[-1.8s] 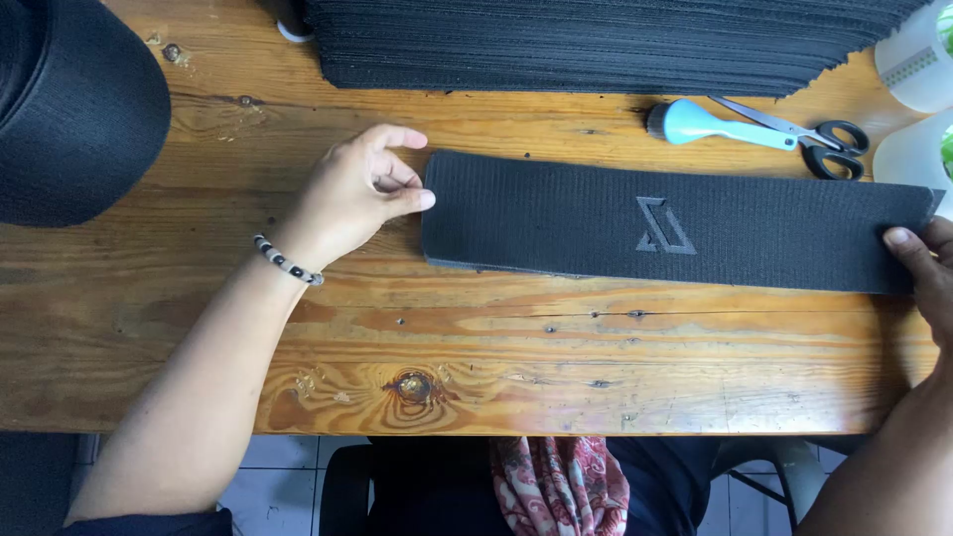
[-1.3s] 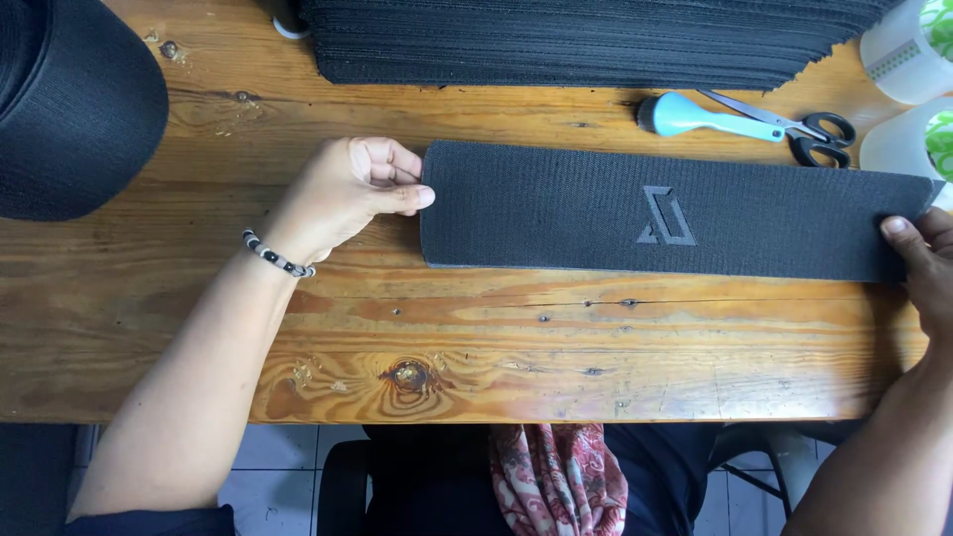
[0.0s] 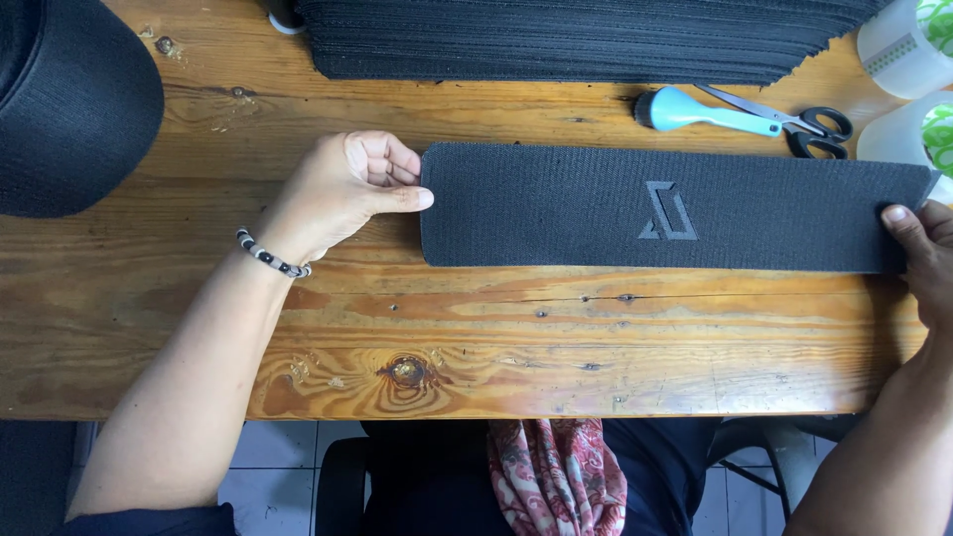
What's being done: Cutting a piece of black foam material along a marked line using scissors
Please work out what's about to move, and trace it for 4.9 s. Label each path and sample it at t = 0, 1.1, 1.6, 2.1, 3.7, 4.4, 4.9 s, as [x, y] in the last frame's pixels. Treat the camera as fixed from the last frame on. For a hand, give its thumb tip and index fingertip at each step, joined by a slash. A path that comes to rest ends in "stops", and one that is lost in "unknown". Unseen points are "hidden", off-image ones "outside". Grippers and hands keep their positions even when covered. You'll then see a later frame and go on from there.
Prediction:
long black foam strip with logo: [673, 208] [668, 205] [664, 205] [453, 241] [423, 245] [426, 240] [422, 232]
left hand: [432, 204]/[423, 178] [431, 191]/[418, 164] [428, 204]/[442, 183] [178, 255]/[148, 244] [464, 203]/[469, 105] [591, 183]/[539, 195] [583, 187]/[539, 197]
right hand: [891, 209]/[880, 204] [889, 210]/[888, 222] [884, 212]/[882, 225] [713, 232]/[774, 255] [651, 231]/[659, 240] [605, 224]/[629, 238] [607, 222]/[634, 240]

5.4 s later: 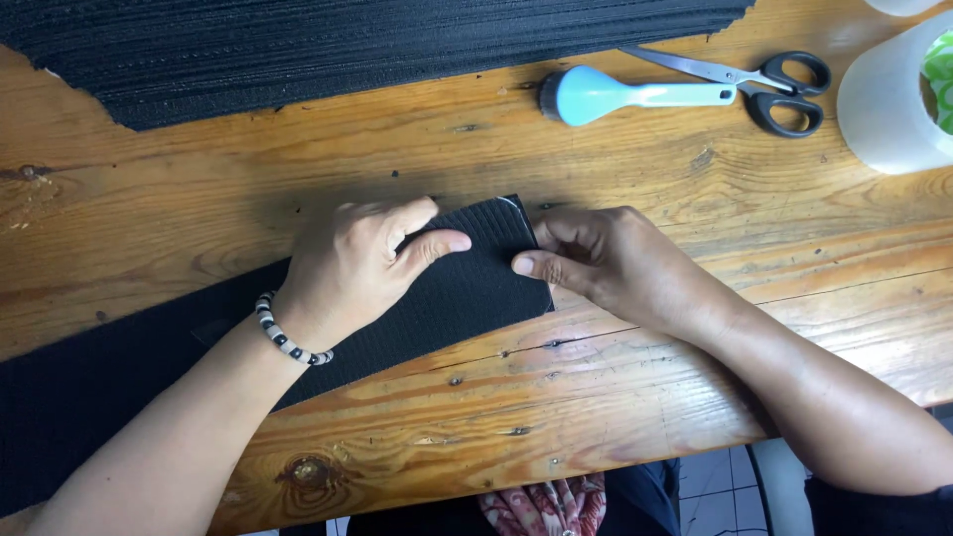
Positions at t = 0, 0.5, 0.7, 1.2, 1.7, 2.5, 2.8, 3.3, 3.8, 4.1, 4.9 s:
long black foam strip with logo: [272, 339] [277, 333] [283, 323] [260, 325] [236, 342] [262, 379] [258, 374] stops
left hand: [464, 231]/[411, 254] [446, 228]/[405, 232] [438, 222]/[389, 234] [432, 214]/[379, 228] [436, 211]/[388, 233] [450, 216]/[392, 248] [451, 211]/[404, 241] [451, 211]/[416, 217] [458, 228]/[411, 242] [458, 236]/[409, 230] [454, 236]/[403, 225]
right hand: [526, 264]/[542, 273] [552, 242]/[542, 233] [730, 105]/[724, 95] [805, 115]/[816, 78] [555, 233]/[547, 253] [522, 262]/[527, 265] [530, 257]/[533, 248] [527, 274]/[537, 280] [528, 272]/[537, 277] [578, 238]/[583, 250] [820, 141]/[820, 95]

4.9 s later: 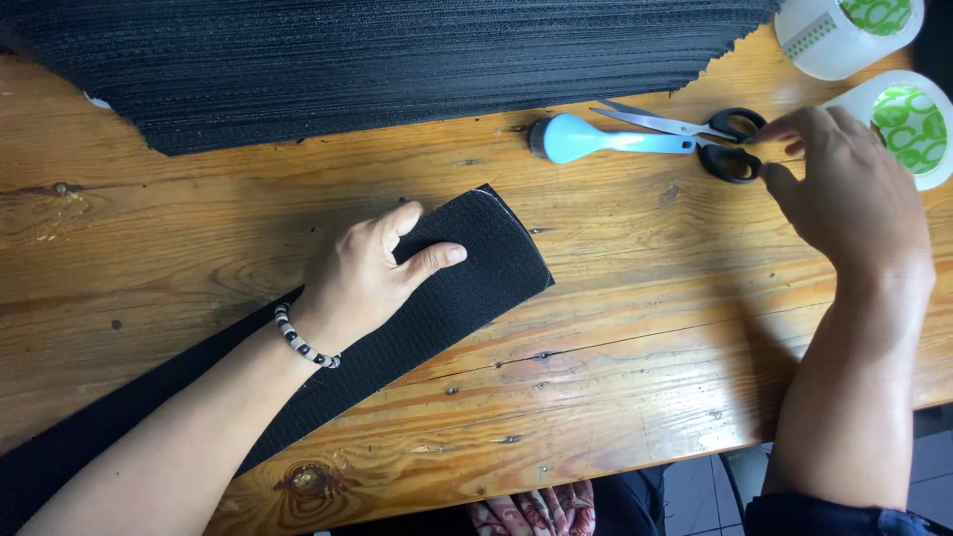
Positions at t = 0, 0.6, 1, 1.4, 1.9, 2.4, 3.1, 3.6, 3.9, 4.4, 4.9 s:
long black foam strip with logo: [280, 369] [271, 366] [272, 365] [257, 366] [275, 378] [276, 374] [266, 376] stops
black-handled scissors: [694, 131] [722, 156] [721, 165] [580, 248] [573, 211] [584, 209] [551, 253] stops
left hand: [460, 253]/[413, 243] [456, 253]/[415, 229] [454, 248]/[407, 236] [436, 228]/[376, 235] [437, 218]/[398, 228] [421, 207]/[369, 233] [410, 206]/[372, 231] [405, 205]/[374, 217] stops
right hand: [771, 179]/[769, 142] [758, 183]/[769, 167] [739, 219]/[742, 180] [578, 295]/[579, 263] [541, 270]/[556, 239] [561, 265]/[569, 234] [549, 310]/[576, 270] [544, 315]/[573, 278] stops

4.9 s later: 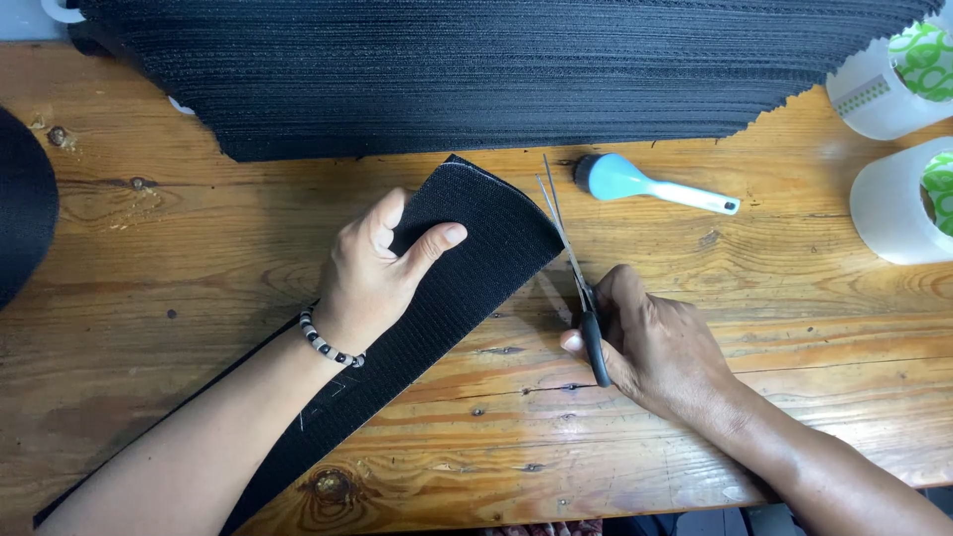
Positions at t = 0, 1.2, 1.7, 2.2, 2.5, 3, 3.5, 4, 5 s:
black-handled scissors: [581, 283] [598, 266] [586, 292] [580, 287] [581, 286] [580, 283] [579, 285] [579, 283] [590, 280]
right hand: [573, 341]/[604, 312] [588, 321]/[614, 306] [576, 349]/[612, 316] [575, 346]/[610, 313] [572, 345]/[609, 316] [573, 344]/[609, 314] [572, 344]/[607, 318] [573, 341]/[608, 319] [582, 331]/[613, 313]

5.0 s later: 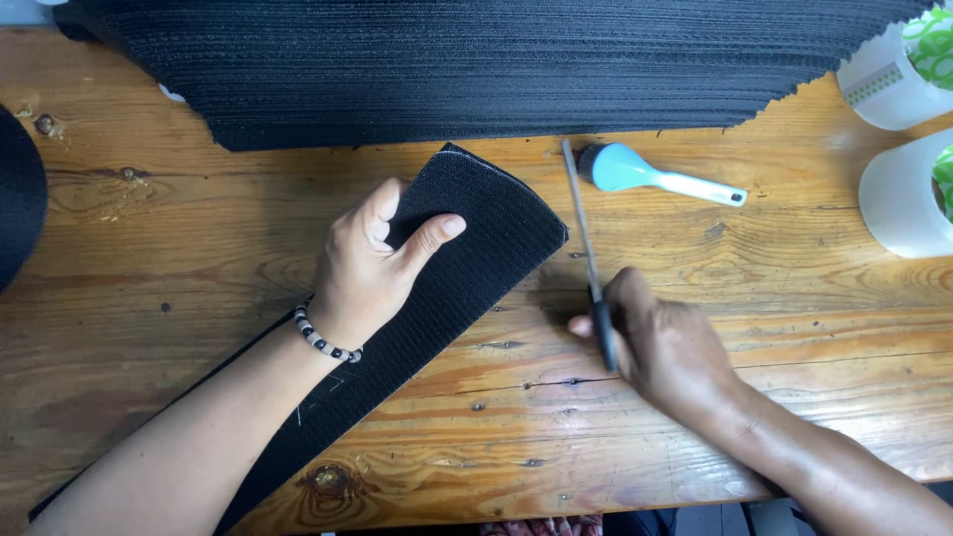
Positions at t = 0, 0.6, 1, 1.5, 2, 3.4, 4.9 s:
long black foam strip with logo: [313, 366] [313, 365] [312, 365] [314, 365] [312, 367] [296, 379] [300, 375]
black-handled scissors: [593, 272] [598, 259] [596, 271] [590, 274] [588, 273] [627, 255] [613, 282]
right hand: [584, 324]/[616, 307] [592, 314]/[619, 289] [583, 334]/[613, 298] [584, 336]/[614, 299] [582, 335]/[613, 298] [601, 315]/[627, 307] [599, 353]/[622, 315]

